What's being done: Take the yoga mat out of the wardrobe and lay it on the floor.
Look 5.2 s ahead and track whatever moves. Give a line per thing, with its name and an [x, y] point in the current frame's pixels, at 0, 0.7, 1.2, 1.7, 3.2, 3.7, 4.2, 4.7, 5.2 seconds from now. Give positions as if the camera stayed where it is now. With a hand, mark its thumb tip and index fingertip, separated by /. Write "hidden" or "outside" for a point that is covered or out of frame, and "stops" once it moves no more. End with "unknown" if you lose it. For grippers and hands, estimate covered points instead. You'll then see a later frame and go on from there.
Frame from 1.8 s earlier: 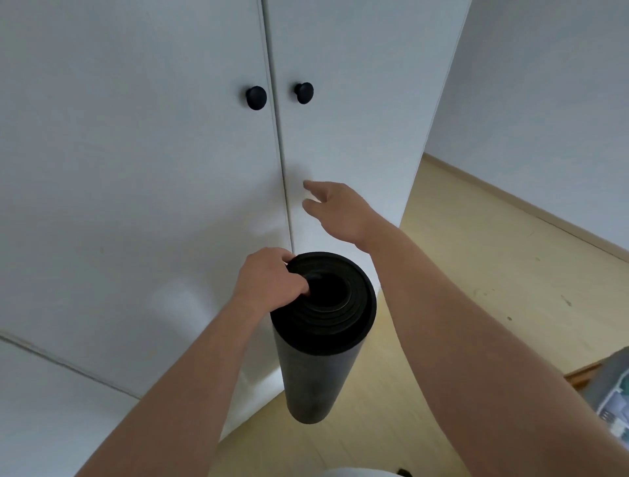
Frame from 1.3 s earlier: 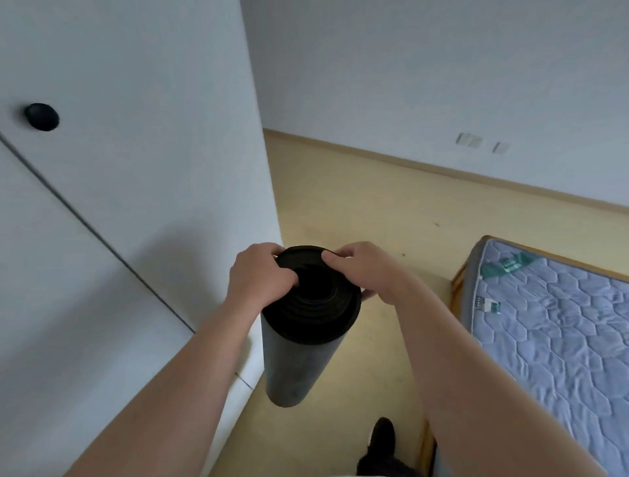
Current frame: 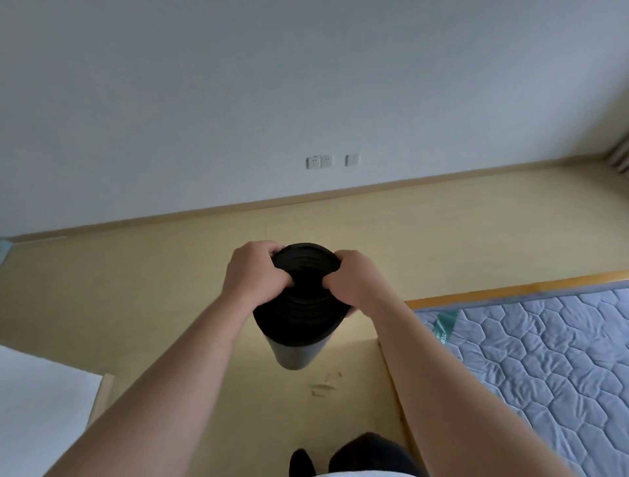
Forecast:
dark gray yoga mat: [301, 310] [382, 138] [451, 104] [544, 103] outside outside outside [626, 186] [616, 198]
left hand: [292, 282]/[294, 261] [380, 121]/[386, 113] [453, 91]/[461, 87] [547, 92]/[555, 87] outside/[626, 117] [624, 151]/[619, 141] outside outside outside
right hand: [334, 281]/[325, 275] [407, 126]/[400, 126] [474, 99]/[469, 98] [569, 100]/[563, 97] outside outside outside outside outside

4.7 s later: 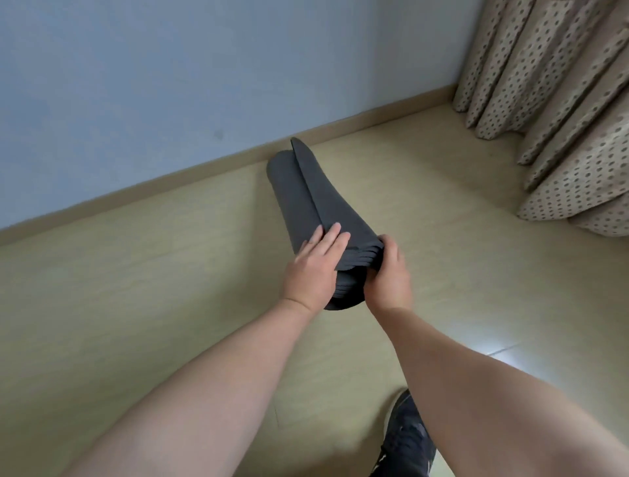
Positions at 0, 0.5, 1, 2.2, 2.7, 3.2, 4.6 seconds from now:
dark gray yoga mat: [319, 218] [363, 228] [393, 224] [360, 232] [326, 237] [298, 246] [254, 265]
left hand: [327, 265]/[344, 230] [389, 316]/[388, 267] [401, 306]/[413, 266] [346, 316]/[356, 281] [306, 307]/[306, 319] [271, 312]/[270, 293] [214, 341]/[218, 331]
right hand: [377, 268]/[377, 238] [419, 311]/[414, 283] [420, 309]/[422, 293] [389, 308]/[381, 295] [324, 301]/[331, 294] [289, 320]/[315, 296] [229, 319]/[254, 308]

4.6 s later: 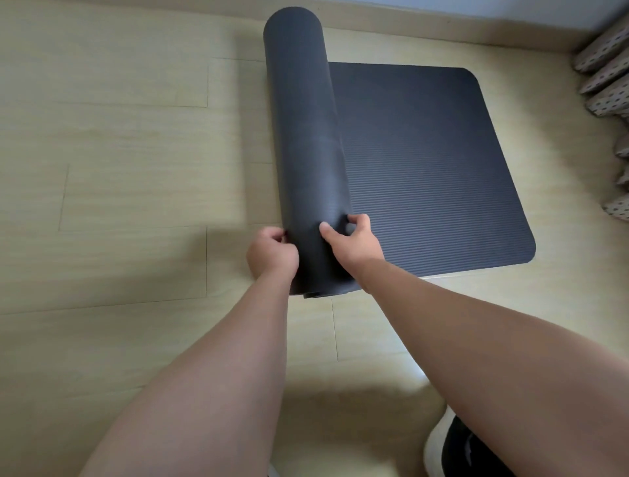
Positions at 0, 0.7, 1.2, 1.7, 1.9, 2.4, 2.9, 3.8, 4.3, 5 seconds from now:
dark gray yoga mat: [374, 162] [327, 166] [277, 165] [223, 168] [201, 170] [142, 177] [90, 176] [127, 146] [15, 155] outside
left hand: [281, 246]/[285, 234] [213, 224]/[215, 221] [149, 236]/[159, 225] [84, 243]/[91, 218] [80, 225]/[78, 230] [3, 244]/[0, 239] outside outside outside outside
right hand: [325, 223]/[347, 218] [261, 239]/[292, 222] [211, 242]/[242, 230] [140, 251]/[183, 241] [140, 247]/[152, 247] [91, 263]/[102, 256] outside/[46, 265] outside/[7, 298] outside outside

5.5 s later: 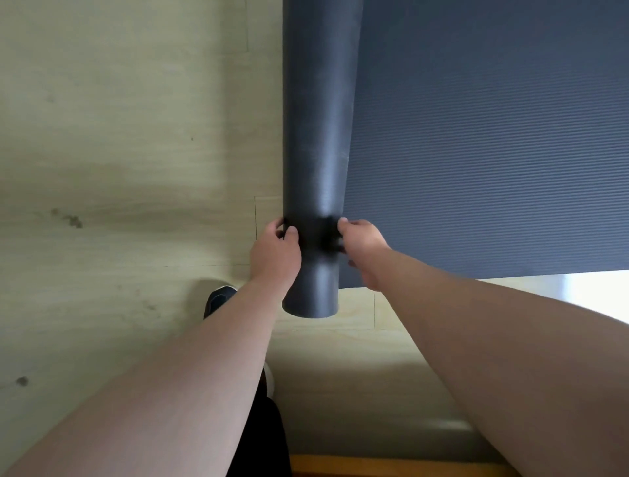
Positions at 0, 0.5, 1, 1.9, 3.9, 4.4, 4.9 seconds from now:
dark gray yoga mat: [467, 138] [395, 140] [334, 140] [336, 159] [359, 123] [363, 99] [401, 121]
left hand: [290, 228]/[285, 216] [240, 231]/[239, 222] [187, 238]/[187, 231] [198, 251]/[184, 216] unknown
right hand: [341, 219]/[343, 226] [274, 221]/[281, 223] [206, 217]/[210, 215] [274, 239]/[275, 245] [313, 227]/[333, 227] [322, 213]/[333, 213] [349, 214]/[348, 216]

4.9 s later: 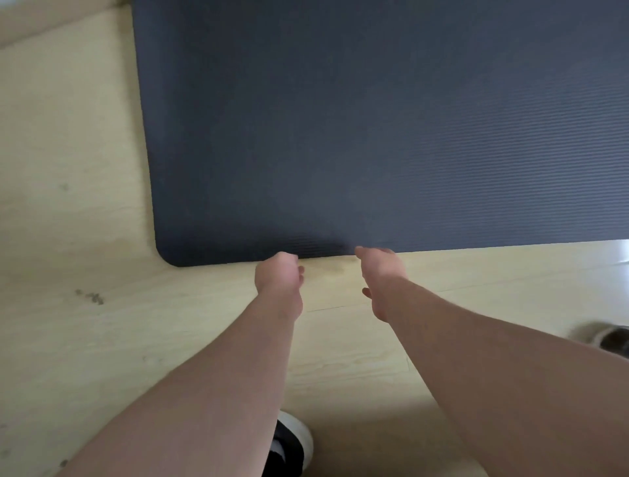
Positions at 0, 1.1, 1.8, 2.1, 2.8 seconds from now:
dark gray yoga mat: [403, 118] [403, 118] [403, 118] [403, 118] outside
left hand: [293, 265]/[294, 262] outside outside outside outside
right hand: [362, 253]/[362, 255] outside outside outside outside

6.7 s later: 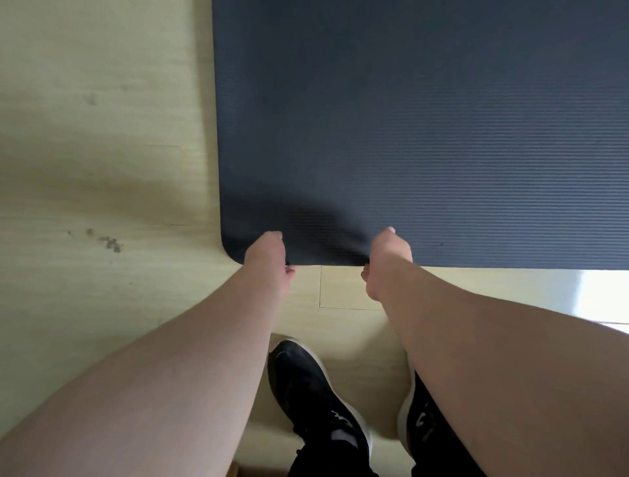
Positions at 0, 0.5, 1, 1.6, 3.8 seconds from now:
dark gray yoga mat: [442, 128] [453, 111] [490, 104] stops
left hand: [279, 233]/[278, 241] [289, 221]/[287, 227] [338, 224]/[337, 236] outside outside

